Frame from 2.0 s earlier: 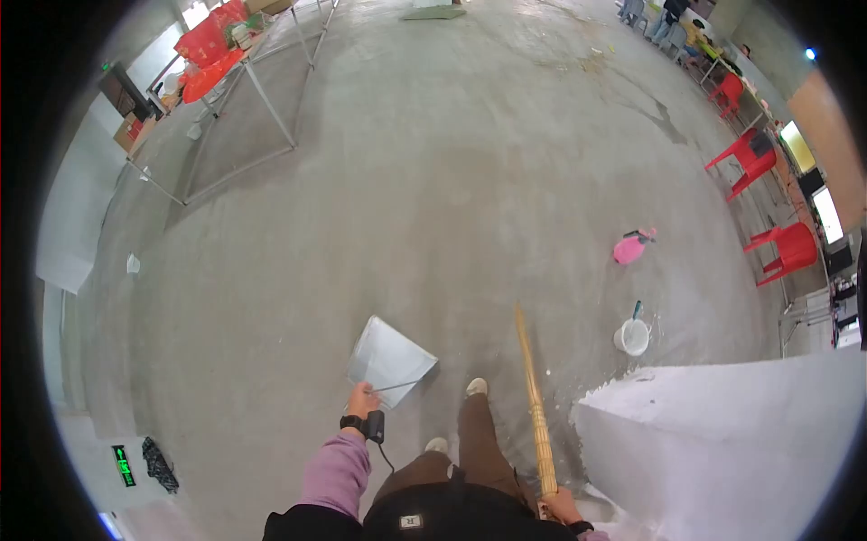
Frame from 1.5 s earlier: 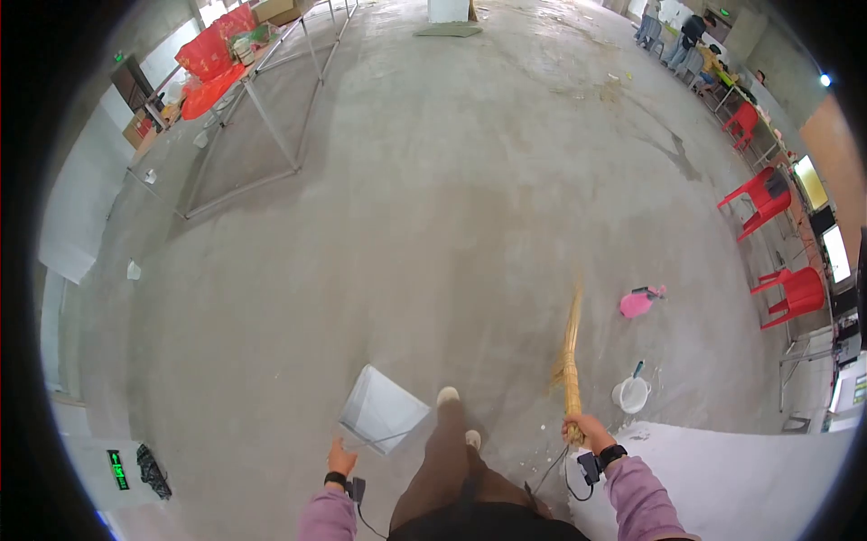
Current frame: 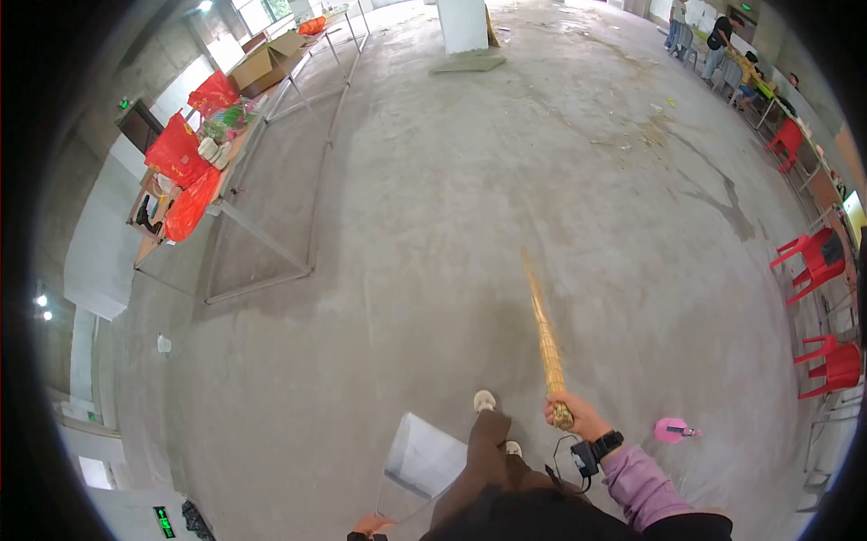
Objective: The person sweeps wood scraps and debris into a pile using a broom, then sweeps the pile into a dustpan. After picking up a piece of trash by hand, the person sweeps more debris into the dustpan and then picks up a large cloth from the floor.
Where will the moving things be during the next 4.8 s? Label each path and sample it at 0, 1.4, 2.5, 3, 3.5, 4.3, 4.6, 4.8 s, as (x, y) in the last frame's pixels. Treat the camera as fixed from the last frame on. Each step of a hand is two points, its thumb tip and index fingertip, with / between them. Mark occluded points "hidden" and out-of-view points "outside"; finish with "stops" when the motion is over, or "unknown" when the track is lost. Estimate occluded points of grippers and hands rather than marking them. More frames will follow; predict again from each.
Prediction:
straw broom: (547, 341) (561, 137) (549, 75) (581, 54) (541, 49) (586, 54) (605, 74) (612, 86)
metal dustpan with wire handle: (425, 457) (461, 270) (492, 120) (516, 105) (518, 106) (512, 72) (522, 76) (532, 78)
left hand: (392, 520)/(388, 519) (398, 297)/(398, 306) (465, 115)/(463, 119) (479, 87)/(481, 91) (486, 92)/(482, 96) (486, 59)/(483, 62) (492, 56)/(489, 58) (503, 57)/(500, 60)
right hand: (549, 397)/(553, 399) (584, 135)/(582, 141) (568, 77)/(567, 78) (588, 57)/(587, 60) (555, 53)/(554, 54) (592, 59)/(589, 61) (598, 73)/(596, 75) (602, 82)/(600, 85)

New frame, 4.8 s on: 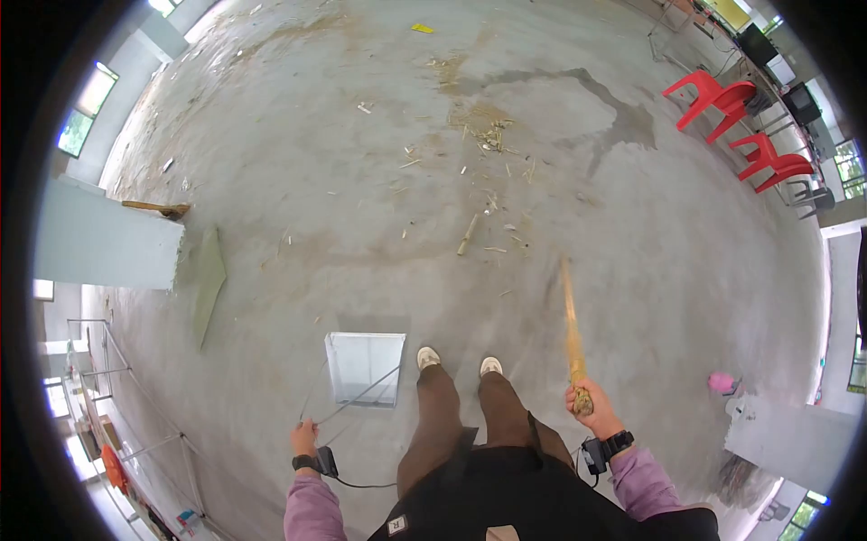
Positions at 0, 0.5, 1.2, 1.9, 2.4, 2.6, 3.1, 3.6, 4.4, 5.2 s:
straw broom: (573, 335) (463, 305) (392, 247) (516, 255) (352, 202) (379, 198) (586, 211) (586, 187) (361, 113) (546, 123)
metal dustpan with wire handle: (364, 368) (351, 332) (344, 325) (354, 323) (357, 328) (358, 330) (377, 299) (393, 260) (371, 265) (370, 225)
wood scraps and debris: (490, 138) (490, 138) (490, 138) (490, 138) (490, 138) (490, 138) (490, 138) (490, 138) (325, 156) (329, 144)
left hand: (307, 416)/(313, 423) (314, 380)/(318, 386) (323, 370)/(322, 377) (339, 376)/(339, 385) (347, 382)/(348, 391) (345, 379)/(346, 389) (335, 344)/(334, 362) (334, 318)/(337, 338) (343, 310)/(345, 325) (343, 282)/(347, 298)
right hand: (581, 383)/(575, 383) (421, 347)/(423, 338) (416, 313)/(416, 318) (489, 293)/(491, 285) (375, 253)/(380, 257) (405, 262)/(410, 265) (560, 242)/(562, 241) (562, 221)/(562, 221) (403, 143)/(406, 149) (532, 136)/(534, 140)

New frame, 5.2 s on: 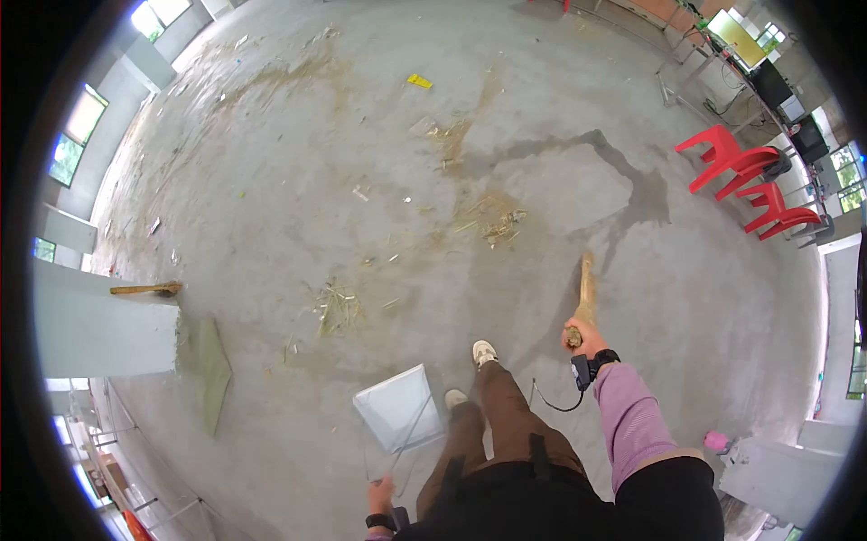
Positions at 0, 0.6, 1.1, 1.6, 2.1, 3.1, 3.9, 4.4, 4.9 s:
straw broom: (585, 304) (400, 307) (431, 281) (573, 239) (468, 242) (535, 192) (442, 207) (375, 189) (534, 125)
metal dustpan with wire handle: (398, 408) (404, 417) (395, 425) (386, 384) (399, 348) (384, 358) (397, 351) (387, 344) (388, 283)
wood scraps and debris: (335, 307) (326, 307) (327, 302) (327, 302) (327, 302) (327, 302) (327, 302) (311, 224) (319, 290)
left hand: (386, 474)/(392, 486) (398, 479)/(402, 485) (389, 473)/(395, 479) (373, 448)/(378, 456) (388, 427)/(392, 435) (366, 425)/(371, 432) (375, 424)/(383, 434) (367, 401)/(374, 410) (348, 338)/(354, 349)
right hand: (569, 322)/(570, 325) (415, 369)/(422, 371) (494, 356)/(498, 353) (558, 274)/(560, 277) (469, 315)/(474, 318) (547, 248)/(549, 250) (458, 271)/(462, 277) (434, 237)/(442, 241) (538, 172)/(539, 177)

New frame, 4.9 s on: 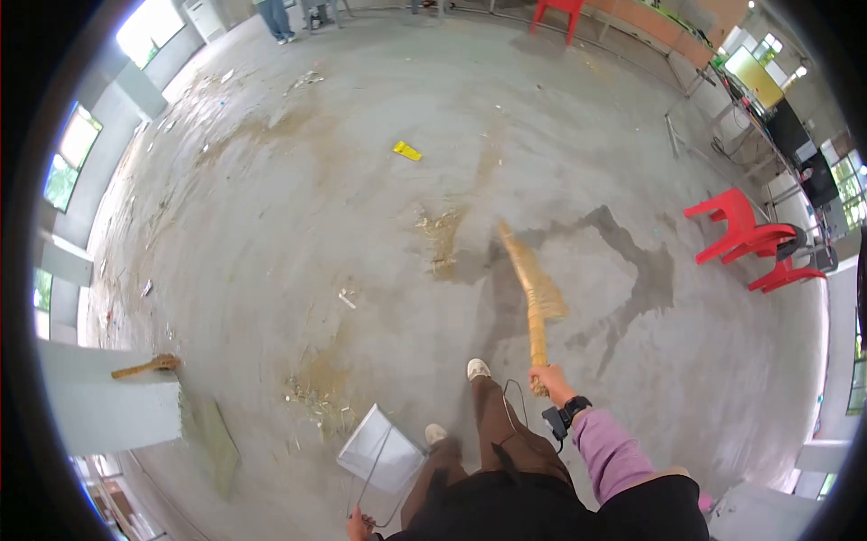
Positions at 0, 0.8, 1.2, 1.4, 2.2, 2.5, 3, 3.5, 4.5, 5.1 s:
straw broom: (534, 300) (545, 265) (375, 313) (306, 326) (473, 212) (450, 236) (290, 299) (432, 220) (390, 209) (370, 151)
metal dustpan with wire handle: (381, 450) (394, 408) (376, 428) (366, 431) (356, 394) (362, 393) (364, 412) (366, 403) (384, 333) (370, 329)
wood scraps and debris: (318, 398) (318, 398) (318, 398) (318, 398) (318, 398) (318, 398) (264, 345) (303, 384) stops
left hand: (352, 506)/(358, 513) (355, 485)/(364, 493) (357, 489)/(368, 495) (353, 486)/(363, 492) (342, 467)/(350, 476) (350, 469)/(361, 475) (351, 474)/(360, 481) (339, 452)/(348, 459) (343, 408)/(363, 414) (337, 381)/(348, 388)
right hand: (531, 371)/(532, 376) (526, 315)/(526, 318) (390, 387)/(397, 391) (345, 365)/(351, 371) (472, 261)/(474, 263) (448, 296)/(450, 297) (344, 333)/(350, 336) (465, 281)/(469, 283) (399, 263)/(406, 265) (423, 187)/(428, 191)

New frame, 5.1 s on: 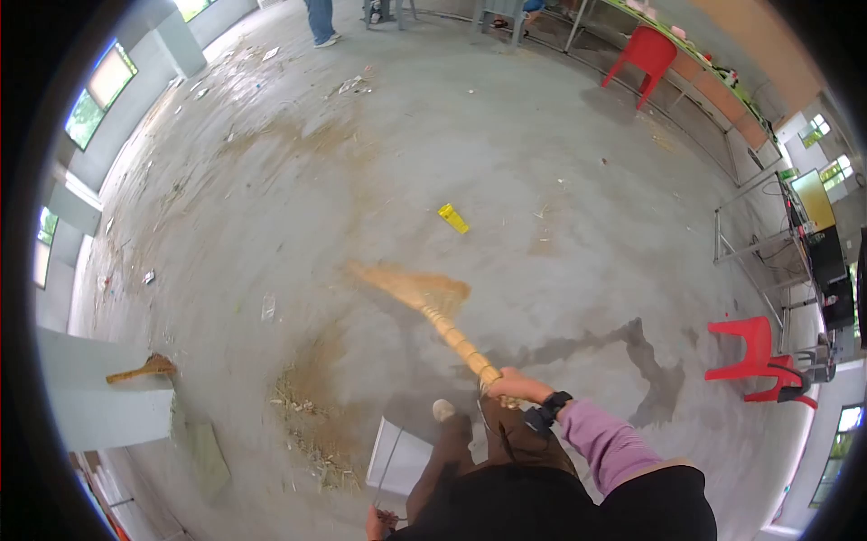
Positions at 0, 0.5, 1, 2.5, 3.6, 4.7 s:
straw broom: (432, 312) (595, 271) (506, 284) (597, 225) (607, 175) (612, 187)
metal dustpan with wire handle: (398, 458) (404, 411) (408, 397) (442, 320) (485, 236) (556, 155)
left hand: (365, 504)/(376, 512) (368, 476)/(376, 484) (378, 472)/(382, 480) (393, 384)/(397, 396) (462, 252)/(461, 265) (548, 160)/(537, 163)
right hand: (491, 393)/(495, 393) (578, 309)/(579, 313) (488, 351)/(491, 353) (578, 256)/(580, 260) (611, 213)/(609, 218) (631, 225)/(634, 232)

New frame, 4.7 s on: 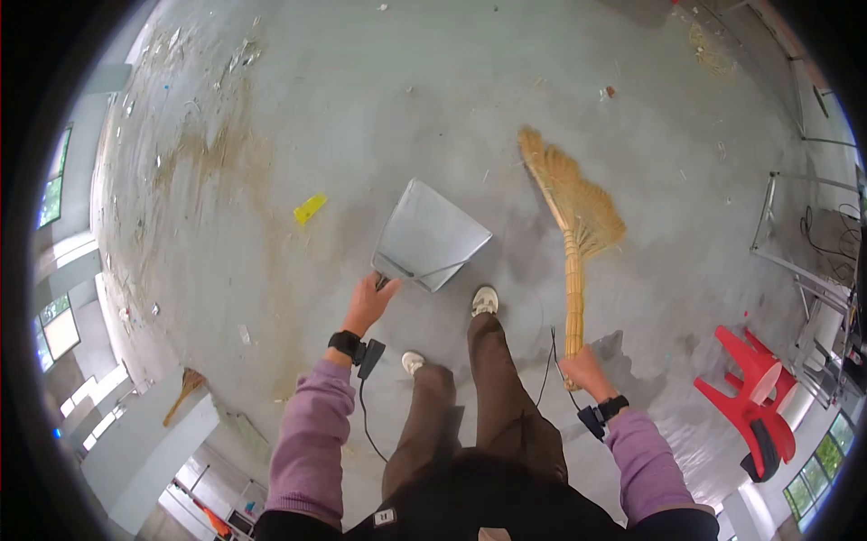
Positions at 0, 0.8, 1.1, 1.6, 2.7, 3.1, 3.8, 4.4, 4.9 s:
straw broom: (573, 243) (584, 244) (660, 180) (653, 126) (608, 162) (578, 190) (698, 235) (771, 193) (806, 160)
metal dustpan with wire handle: (429, 237) (414, 234) (431, 199) (478, 116) (461, 118) (459, 125) (512, 131) (621, 81) (688, 86)
left hand: (397, 281)/(382, 285) (389, 282)/(375, 290) (391, 236)/(374, 251) (436, 146)/(417, 161) (416, 158)/(396, 171) (417, 159)/(399, 172) (446, 131)/(424, 145) (572, 51)/(554, 63) (656, 45)/(642, 45)
right hand: (563, 359)/(575, 354) (592, 398)/(599, 390) (642, 274)/(643, 280) (628, 189)/(629, 195) (639, 307)/(644, 303) (613, 334)/(625, 323) (671, 330)/(665, 335) (758, 187)/(754, 192) (822, 210)/(818, 205)

